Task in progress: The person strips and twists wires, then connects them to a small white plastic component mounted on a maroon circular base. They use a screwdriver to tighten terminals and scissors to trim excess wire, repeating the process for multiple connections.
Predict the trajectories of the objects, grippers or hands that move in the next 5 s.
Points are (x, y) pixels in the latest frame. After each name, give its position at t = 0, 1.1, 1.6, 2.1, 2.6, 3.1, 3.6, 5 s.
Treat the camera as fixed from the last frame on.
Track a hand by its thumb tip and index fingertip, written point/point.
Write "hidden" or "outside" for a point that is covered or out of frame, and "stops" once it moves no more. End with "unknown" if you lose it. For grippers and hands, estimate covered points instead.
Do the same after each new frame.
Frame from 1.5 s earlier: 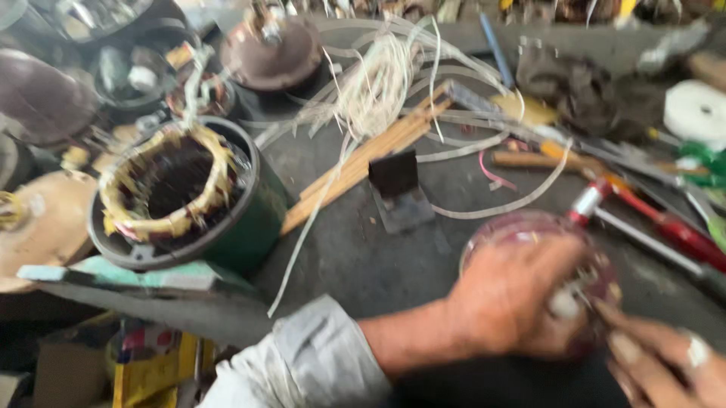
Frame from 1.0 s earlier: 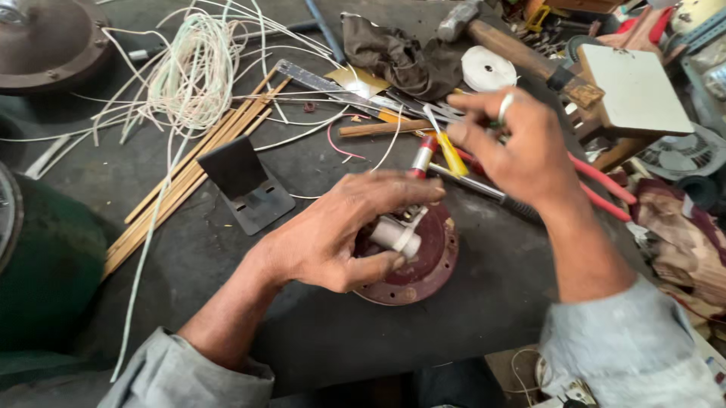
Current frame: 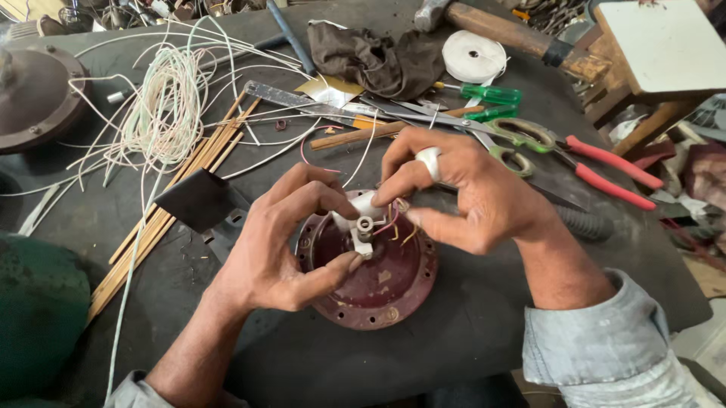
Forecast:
left hand: (348, 264)/(345, 213) (348, 269)/(325, 227) (353, 276)/(345, 218) (397, 243)/(399, 207) (407, 239)/(400, 224) (414, 241)/(405, 223) (401, 229)/(386, 212) (397, 231)/(359, 197)
right hand: (413, 218)/(387, 204) (406, 252)/(392, 224) (423, 243)/(390, 204) (425, 222)/(417, 200) (426, 212)/(419, 199) (418, 223)/(426, 205) (423, 193)/(432, 172) (407, 213)/(391, 183)

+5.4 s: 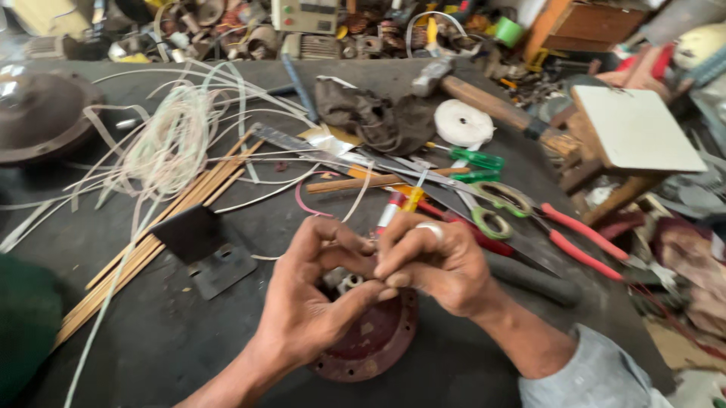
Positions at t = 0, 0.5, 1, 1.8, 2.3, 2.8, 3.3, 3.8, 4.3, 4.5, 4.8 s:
maroon round fan motor with white connector: (356, 317) (358, 309) (354, 307) (350, 311) (351, 311) (351, 314) (350, 313) (344, 309) stops
yellow-handled screwdriver: (415, 195) (415, 195) (451, 191) (394, 350) (403, 346) (401, 352) (453, 302) (404, 283) (379, 310) stops
left hand: (384, 293)/(356, 246) (366, 334)/(356, 250) (359, 313)/(344, 256) (349, 301)/(343, 256) (358, 303)/(348, 256) (353, 304)/(341, 261) (355, 312)/(340, 261) (329, 325)/(333, 270) (321, 331)/(322, 274) (324, 331)/(324, 275) (330, 332)/(326, 274)
right hand: (393, 279)/(387, 273) (437, 193)/(428, 162) (431, 199)/(441, 181) (390, 354)/(388, 329) (394, 350)/(395, 331) (384, 360)/(393, 330) (411, 294)/(411, 279) (352, 312)/(344, 302) (350, 313)/(360, 301) stops

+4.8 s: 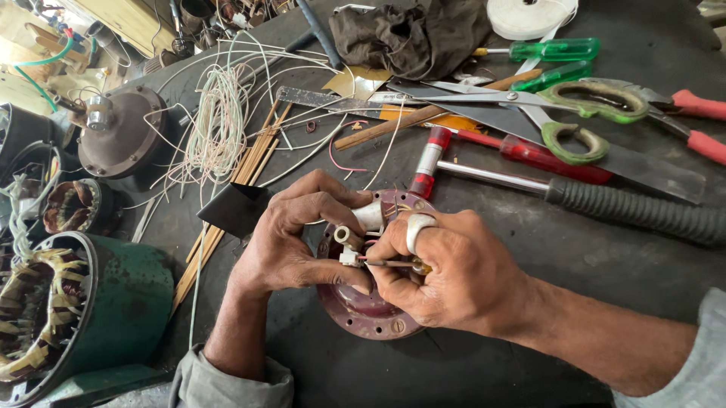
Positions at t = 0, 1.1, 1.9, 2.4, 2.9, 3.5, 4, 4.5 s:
maroon round fan motor with white connector: (374, 266) (384, 268) (386, 272) (385, 277) (380, 280) (388, 276) (397, 272) (385, 281)
yellow-handled screwdriver: (414, 265) hidden (446, 303) (463, 312) (447, 299) (492, 273) (511, 272) (458, 312)
left hand: (363, 293)/(352, 234) (400, 269)/(392, 222) (396, 270)/(392, 222) (400, 276)/(398, 227) (404, 282)/(400, 236) (417, 276)/(414, 212) (426, 267)/(431, 203) (403, 284)/(403, 237)
right hand: (374, 273)/(380, 261) (440, 263)/(421, 231) (442, 310)/(420, 287) (450, 313)/(442, 283) (446, 314)/(435, 281) (461, 265)/(456, 241) (460, 243)/(455, 223) (455, 319)/(454, 292)

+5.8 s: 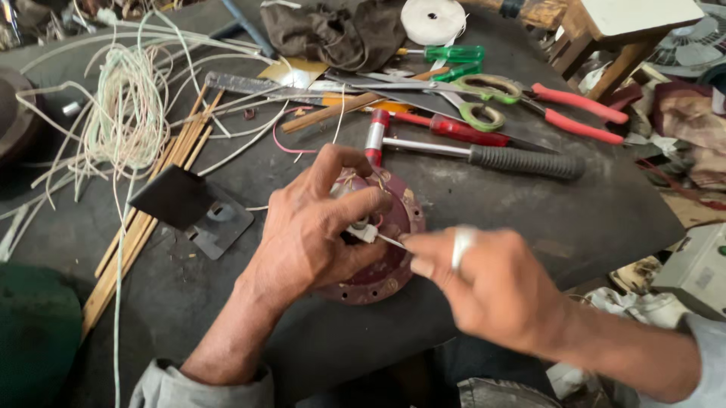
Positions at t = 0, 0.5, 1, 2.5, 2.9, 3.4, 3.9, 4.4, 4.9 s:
maroon round fan motor with white connector: (365, 240) (366, 239) (368, 240) (351, 224) (352, 219) (354, 227) stops
yellow-handled screwdriver: (414, 250) (434, 265) (426, 250) (373, 136) (372, 147) (396, 164) stops
left hand: (381, 248)/(382, 207) (395, 243)/(390, 208) (393, 241)/(391, 196) (369, 241)/(342, 144) (354, 253)/(325, 146) (323, 221)/(301, 198) (319, 219)/(306, 214) (324, 220)/(308, 217) (327, 216)/(310, 216)
right hand: (421, 260)/(408, 252) (437, 254)/(418, 248) (441, 258)/(424, 237) (386, 203)/(380, 175) (394, 165)/(373, 136) (392, 184)/(386, 174) (393, 165)/(373, 154) (376, 187)/(350, 140) (377, 184)/(365, 178)

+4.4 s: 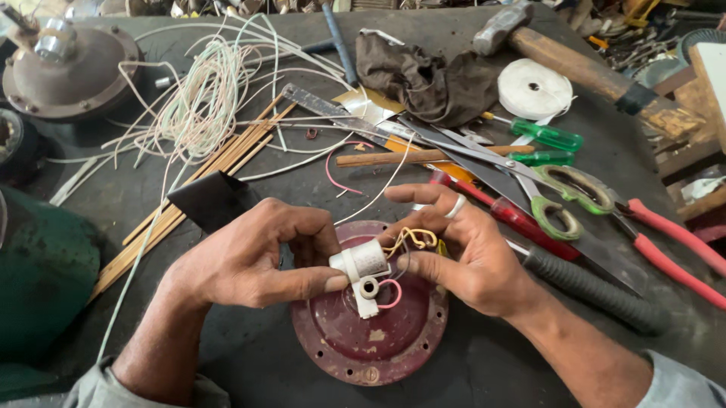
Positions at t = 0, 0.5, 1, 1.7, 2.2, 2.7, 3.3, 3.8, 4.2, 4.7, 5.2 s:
maroon round fan motor with white connector: (370, 304) (370, 303) (368, 304) (390, 301) (384, 305) (382, 309) (374, 310) (375, 312) (374, 314) (371, 323) (371, 321)
green-handled scissors: (513, 167) (513, 167) (513, 167) (513, 167) (513, 167) (513, 167) (512, 167) (522, 166) (590, 231) (468, 308) (464, 307)
left hand: (338, 287)/(324, 271) (341, 286)/(327, 272) (341, 283)/(307, 271) (411, 305)/(405, 274) (410, 315)/(416, 294) (415, 299)/(420, 278) (392, 289)/(389, 275) (397, 275)/(399, 257) (405, 274)/(404, 260) (395, 284)/(404, 267) (394, 286)/(398, 269)
right hand: (408, 261)/(398, 201) (411, 256)/(400, 245) (454, 256)/(445, 248) (427, 228)/(433, 218) (444, 273)/(430, 263) (451, 267)/(445, 258) (540, 189)/(537, 171) (560, 208)/(570, 173) (576, 305)/(583, 261) (460, 373)/(498, 344) (484, 369)/(503, 341)

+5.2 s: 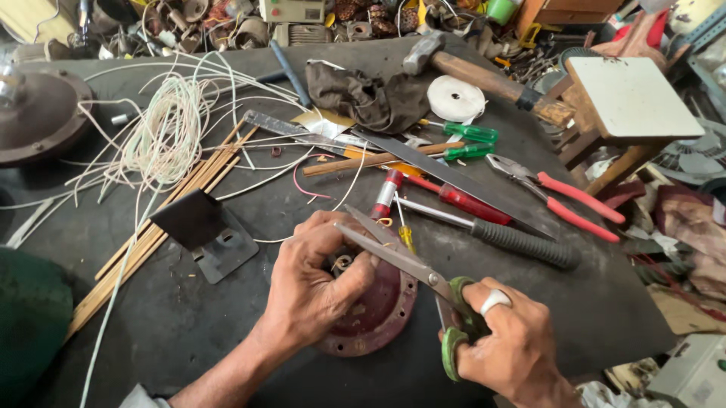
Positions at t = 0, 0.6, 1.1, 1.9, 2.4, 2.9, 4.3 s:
green-handled scissors: (431, 278) (530, 230) (428, 271) (429, 276) (429, 275) (436, 288) (478, 316)
left hand: (372, 259)/(373, 246) (370, 254)/(367, 240) (369, 261)/(378, 244) (373, 265)/(377, 252) (371, 266)/(367, 262) (371, 272)/(379, 258) (379, 269)/(388, 255)
right hand: (455, 325)/(466, 295) (483, 272)/(493, 254) (438, 305)/(456, 278) (443, 312)/(459, 287) (457, 309)/(460, 287) (452, 336)/(466, 308) (459, 312)/(487, 302)

